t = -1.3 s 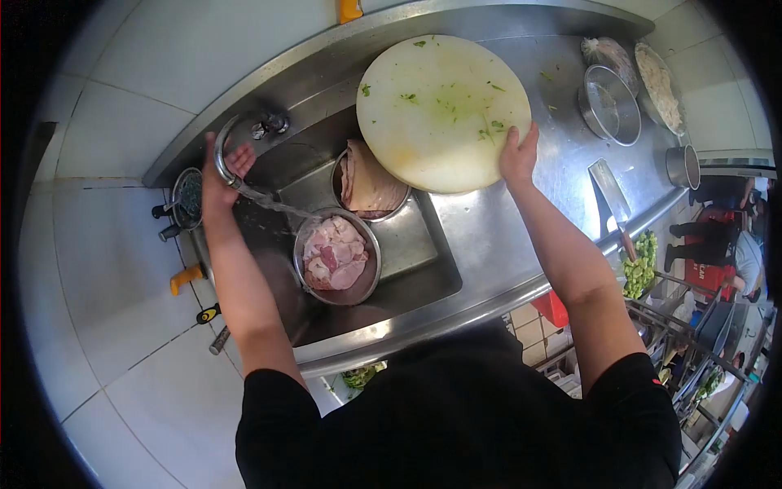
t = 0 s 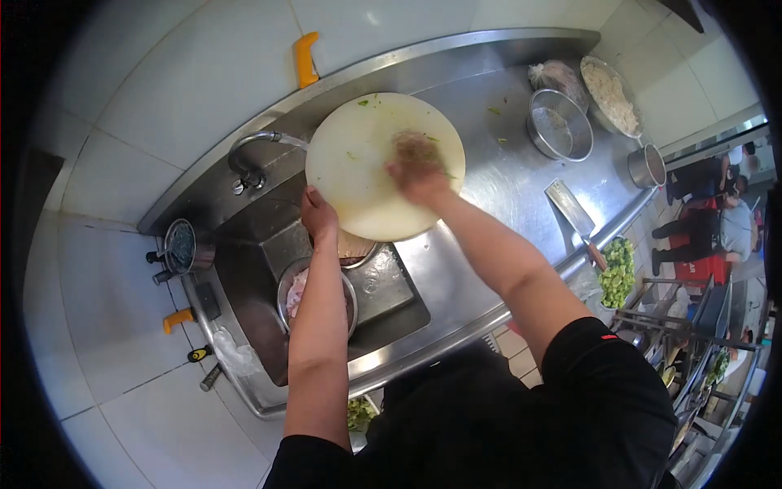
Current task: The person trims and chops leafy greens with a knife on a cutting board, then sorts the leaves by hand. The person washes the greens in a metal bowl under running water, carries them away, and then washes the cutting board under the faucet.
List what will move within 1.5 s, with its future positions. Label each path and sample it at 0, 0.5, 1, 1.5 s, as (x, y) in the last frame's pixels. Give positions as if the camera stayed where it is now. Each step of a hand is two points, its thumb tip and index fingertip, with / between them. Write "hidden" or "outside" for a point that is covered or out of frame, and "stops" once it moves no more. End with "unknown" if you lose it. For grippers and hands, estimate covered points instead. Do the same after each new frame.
right hand: (394, 167)/(403, 140) (338, 185)/(334, 159) (416, 117)/(427, 97) (388, 188)/(391, 158)

